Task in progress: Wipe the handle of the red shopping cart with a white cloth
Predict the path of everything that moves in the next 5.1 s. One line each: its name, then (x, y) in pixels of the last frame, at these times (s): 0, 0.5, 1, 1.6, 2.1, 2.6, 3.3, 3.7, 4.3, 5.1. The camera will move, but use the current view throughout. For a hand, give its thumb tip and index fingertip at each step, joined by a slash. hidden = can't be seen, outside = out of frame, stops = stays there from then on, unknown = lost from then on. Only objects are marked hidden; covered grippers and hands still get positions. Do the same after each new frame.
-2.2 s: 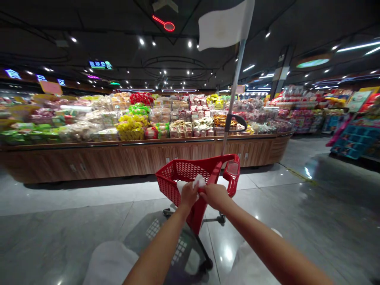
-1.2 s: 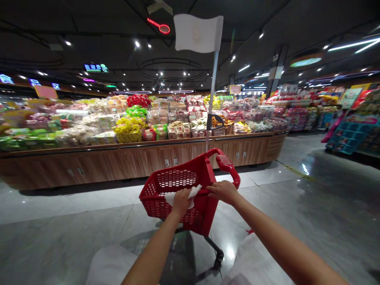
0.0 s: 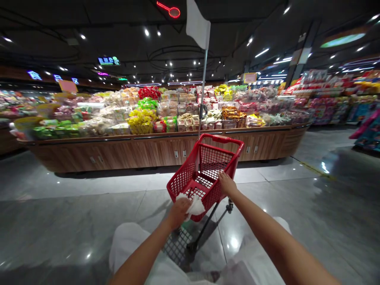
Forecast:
red shopping cart: (204, 176) (204, 174) (210, 173) (212, 176) (210, 176) (203, 177) (196, 176) (196, 176) (195, 178) (199, 176)
white cloth: (191, 204) (186, 200) (195, 200) (196, 195) (204, 197) (196, 200) (190, 204) (194, 204) (196, 204) (192, 200)
left hand: (186, 212)/(193, 202) (182, 207)/(188, 200) (202, 209)/(204, 201) (197, 200)/(198, 193) (205, 204)/(206, 196) (202, 206)/(198, 197) (203, 206)/(199, 200) (205, 206)/(204, 202) (210, 205)/(210, 200) (194, 207)/(203, 203)
right hand: (222, 184)/(217, 173) (202, 208)/(193, 194) (204, 206)/(205, 202) (216, 202)/(216, 198) (206, 173)/(208, 178) (221, 210)/(214, 196) (210, 206)/(210, 199) (212, 206)/(211, 201) (211, 204)/(208, 199) (206, 212)/(201, 203)

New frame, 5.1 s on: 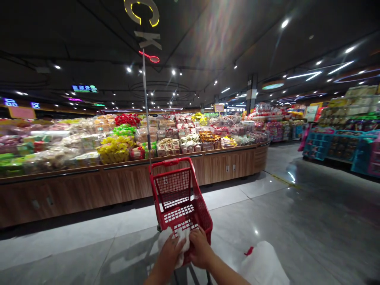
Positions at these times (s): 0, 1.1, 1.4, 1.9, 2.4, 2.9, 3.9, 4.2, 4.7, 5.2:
red shopping cart: (181, 207) (178, 219) (175, 224) (165, 227) (165, 226) (168, 223) (171, 220) (174, 214) (181, 207) (188, 207)
white cloth: (174, 242) (188, 238) (158, 231) (178, 237) (152, 233) (152, 230) (134, 220) (110, 212) (143, 209) (161, 198)
left hand: (176, 251)/(187, 243) (197, 244)/(200, 235) (169, 231)/(164, 227) (194, 239)/(192, 232) (169, 234)/(168, 228) (161, 231)/(165, 224) (142, 223)/(152, 217) (117, 219)/(126, 210) (155, 209)/(157, 206) (174, 201)/(176, 198)
right hand: (190, 256)/(185, 244) (205, 241)/(206, 247) (209, 237)/(212, 243) (201, 234)/(204, 237) (201, 231)/(204, 236) (203, 229)/(206, 234) (205, 227)/(207, 231) (211, 211)/(209, 211) (167, 208)/(163, 203) (191, 206)/(193, 211)

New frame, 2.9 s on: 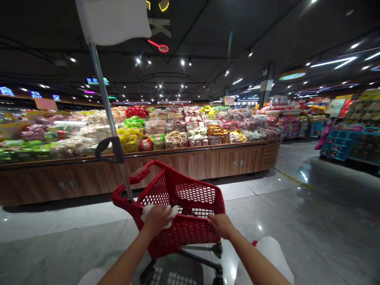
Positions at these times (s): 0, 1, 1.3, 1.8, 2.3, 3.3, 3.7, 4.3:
red shopping cart: (175, 210) (178, 208) (181, 202) (187, 197) (194, 197) (203, 194) (201, 194) (191, 195)
white cloth: (160, 215) (144, 205) (123, 196) (152, 195) (169, 187) (183, 186) (182, 188) (180, 192)
left hand: (169, 217)/(172, 210) (152, 208)/(160, 204) (129, 202)/(137, 195) (163, 197)/(165, 194) (181, 191)/(183, 188) (197, 182)/(198, 177) unknown
right hand: (208, 219)/(211, 223) (210, 217)/(211, 220) (216, 203)/(215, 203) (174, 197)/(171, 191) (198, 197)/(199, 202) (205, 189)/(211, 192) (206, 191)/(209, 191) (209, 189)/(210, 190)

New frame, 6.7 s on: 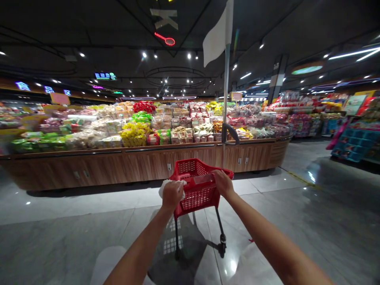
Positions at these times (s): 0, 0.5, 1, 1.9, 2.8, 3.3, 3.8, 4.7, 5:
red shopping cart: (197, 186) (189, 187) (186, 189) (188, 196) (188, 195) (187, 194) (187, 193) (187, 196) (188, 197)
white cloth: (172, 188) (186, 197) (182, 194) (201, 195) (187, 198) (199, 193) (180, 199) (177, 203) (156, 206)
left hand: (183, 183)/(183, 186) (192, 197)/(198, 194) (185, 188)/(190, 190) (214, 192)/(216, 188) (198, 194)/(201, 188) (213, 189)/(214, 183) (193, 192)/(196, 189) (191, 197)/(193, 194) (168, 202)/(172, 198)
right hand: (211, 175)/(209, 176) (203, 188)/(203, 195) (194, 195)/(198, 197) (219, 187)/(222, 192) (220, 183)/(222, 189) (218, 183)/(221, 189) (218, 181)/(220, 186) (198, 195)/(201, 197) (199, 194)/(202, 195)

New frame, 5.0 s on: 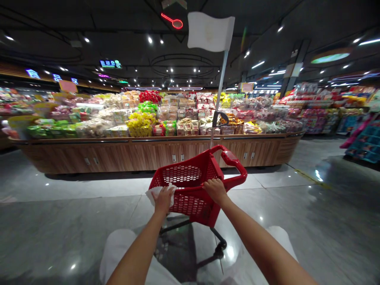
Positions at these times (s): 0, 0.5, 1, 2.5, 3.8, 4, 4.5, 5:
red shopping cart: (193, 188) (198, 186) (201, 186) (200, 185) (213, 179) (215, 179) (217, 179) (213, 177)
white cloth: (161, 195) (199, 195) (189, 199) (167, 204) (182, 196) (186, 198) (187, 195) (203, 202)
left hand: (173, 191)/(176, 188) (213, 189)/(214, 184) (204, 195)/(204, 189) (178, 201)/(181, 196) (188, 201)/(193, 198) (191, 202)/(195, 198) (194, 202)/(198, 200) (214, 204)/(216, 200)
right hand: (204, 186)/(207, 187) (217, 186)/(219, 186) (221, 186)/(223, 186) (216, 185)/(218, 187) (214, 209)/(212, 204) (208, 213)/(209, 211) (212, 210)/(213, 212) (223, 206)/(220, 203)

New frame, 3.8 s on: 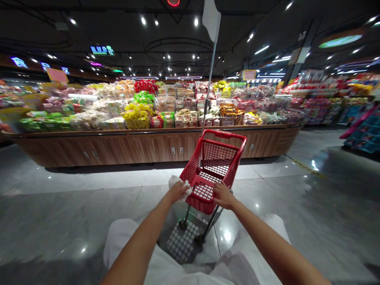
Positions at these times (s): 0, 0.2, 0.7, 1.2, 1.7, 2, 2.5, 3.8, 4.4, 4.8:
red shopping cart: (211, 170) (213, 171) (215, 170) (211, 168) (202, 168) (196, 168) (189, 169) stops
white cloth: (180, 187) (184, 189) (185, 187) (201, 192) (190, 191) (189, 195) (180, 195) (177, 200) (186, 201) (188, 201)
left hand: (186, 192)/(191, 189) (189, 193)/(194, 189) (192, 193)/(196, 191) (212, 195)/(214, 190) (199, 195)/(200, 191) (203, 196)/(204, 191) (191, 198)/(192, 195) (194, 204)/(195, 195) (202, 203)/(197, 196) (195, 206)/(196, 196)
right hand: (212, 199)/(210, 195) (206, 203)/(206, 201) (210, 200)/(210, 201) (221, 196)/(218, 193) (212, 199)/(209, 192) (210, 198)/(207, 193) (205, 200)/(203, 195) (197, 194)/(192, 184) (204, 199)/(204, 198) (205, 197)/(204, 198)

